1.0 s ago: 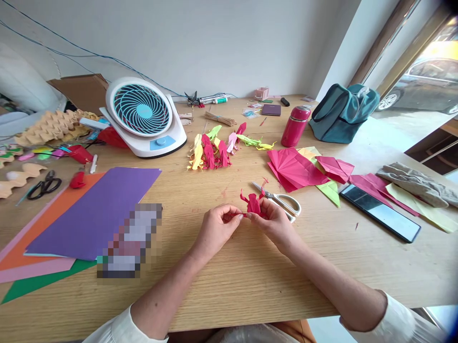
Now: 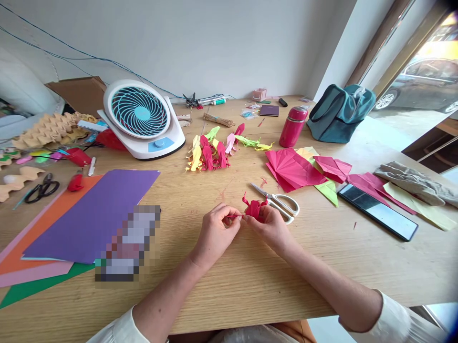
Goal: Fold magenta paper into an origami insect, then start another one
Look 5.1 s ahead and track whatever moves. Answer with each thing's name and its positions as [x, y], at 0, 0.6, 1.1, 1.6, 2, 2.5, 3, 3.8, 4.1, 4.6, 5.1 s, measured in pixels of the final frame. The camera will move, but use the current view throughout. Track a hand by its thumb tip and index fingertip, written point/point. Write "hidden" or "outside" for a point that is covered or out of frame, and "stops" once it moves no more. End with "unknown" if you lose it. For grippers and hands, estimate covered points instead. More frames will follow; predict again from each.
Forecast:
left hand: [237, 217]/[241, 221] [238, 218]/[244, 219] [241, 215]/[244, 221] [243, 218]/[242, 220] [242, 218]/[240, 224] [245, 219]/[243, 220] [246, 223]/[244, 214] [243, 221]/[245, 223] stops

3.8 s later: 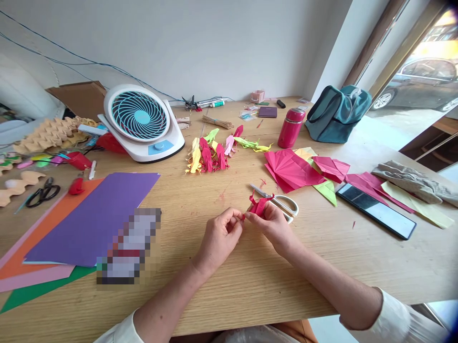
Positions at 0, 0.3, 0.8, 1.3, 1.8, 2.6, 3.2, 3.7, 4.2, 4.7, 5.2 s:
magenta origami insect: [259, 207] [259, 206] [259, 206] [260, 206] [260, 206] [252, 206] [253, 206] [252, 206] [253, 203] [254, 203] [245, 210]
left hand: [242, 222]/[244, 224] [243, 219]/[245, 217] [242, 220]/[245, 221] [240, 219]/[244, 226] [244, 219]/[242, 223] [243, 213]/[235, 221] [247, 217]/[238, 218] [246, 218]/[238, 218] [247, 218]/[241, 221] [247, 216]/[245, 212] [247, 216]/[245, 210]
right hand: [244, 213]/[254, 215] [245, 212]/[252, 216] [246, 211]/[254, 214] [245, 213]/[251, 215] [245, 213]/[252, 215] [251, 204]/[248, 213] [252, 204]/[257, 216] [250, 207]/[256, 219] [253, 202]/[261, 218] [252, 203]/[259, 217] [245, 214]/[247, 218]

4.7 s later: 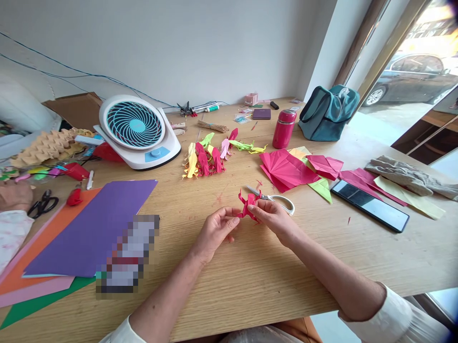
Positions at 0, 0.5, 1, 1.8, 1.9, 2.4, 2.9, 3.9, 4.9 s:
magenta origami insect: [249, 205] [241, 212] [233, 213] [226, 211] [225, 212] [229, 214] [231, 209] [229, 209] [228, 216]
left hand: [242, 218]/[241, 214] [243, 218]/[241, 212] [241, 220]/[240, 217] [238, 218]/[236, 217] [238, 218]/[236, 218] [233, 209]/[239, 219] [229, 209]/[235, 211] [238, 218]/[236, 212] [232, 218]/[235, 220]
right hand: [247, 204]/[255, 218] [240, 216]/[243, 220] [239, 216]/[244, 225] [241, 214]/[243, 219] [239, 218]/[242, 220] [241, 216]/[244, 220] [243, 209]/[250, 212] [242, 212]/[244, 212] [238, 221]/[243, 221]

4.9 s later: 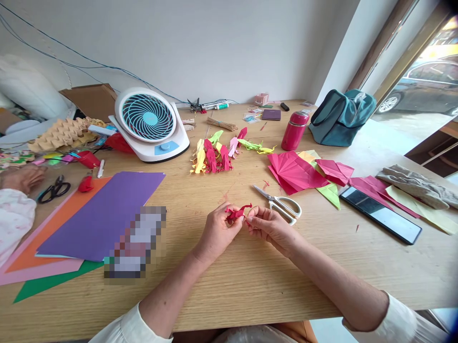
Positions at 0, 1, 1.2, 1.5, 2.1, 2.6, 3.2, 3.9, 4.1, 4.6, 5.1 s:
magenta origami insect: [235, 213] [235, 215] [233, 212] [229, 211] [225, 207] [229, 210] [233, 214] stops

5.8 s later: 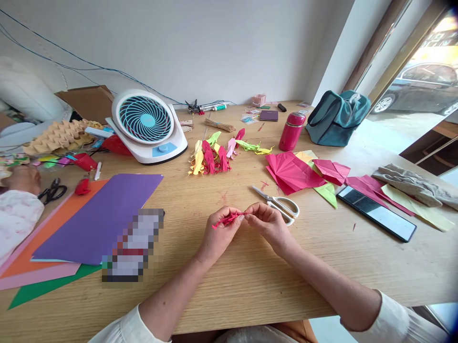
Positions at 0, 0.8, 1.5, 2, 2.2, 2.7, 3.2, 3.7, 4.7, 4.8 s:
magenta origami insect: [229, 218] [230, 221] [227, 219] [227, 214] [236, 202] [238, 204] [256, 201] [261, 205] [263, 209] [263, 209]
left hand: [243, 215]/[243, 218] [236, 218]/[240, 222] [241, 217]/[242, 222] [245, 217]/[245, 221] [235, 206]/[242, 210] [241, 209]/[243, 206] [249, 220]/[245, 220] [244, 222]/[246, 226] [244, 221]/[245, 224] [244, 221]/[245, 222]
right hand: [243, 215]/[246, 217] [243, 219]/[246, 215] [244, 217]/[245, 217] [245, 217]/[248, 220] [251, 209]/[254, 215] [252, 204]/[249, 208] [251, 206]/[253, 210] [246, 214]/[249, 213] stops

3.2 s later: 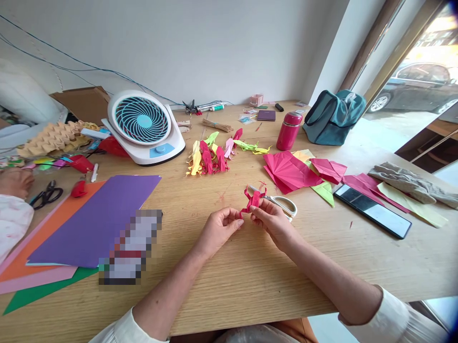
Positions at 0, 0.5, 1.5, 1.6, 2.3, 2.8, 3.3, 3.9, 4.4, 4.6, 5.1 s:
magenta origami insect: [254, 201] [259, 205] [260, 208] [261, 208] [258, 213] [252, 206] [254, 204] [241, 214] [229, 207] stops
left hand: [247, 219]/[243, 220] [242, 222]/[244, 225] [242, 221]/[242, 224] [242, 221]/[243, 222] [248, 217]/[244, 217] [241, 212]/[235, 219] [238, 218]/[240, 219] [245, 216]/[242, 214] [231, 206]/[226, 205] stops
right hand: [249, 205]/[251, 210] [244, 214]/[247, 213] [242, 215]/[249, 214] [243, 214]/[249, 214] [242, 214]/[245, 222] [250, 204]/[246, 209] [252, 202]/[255, 213] unknown

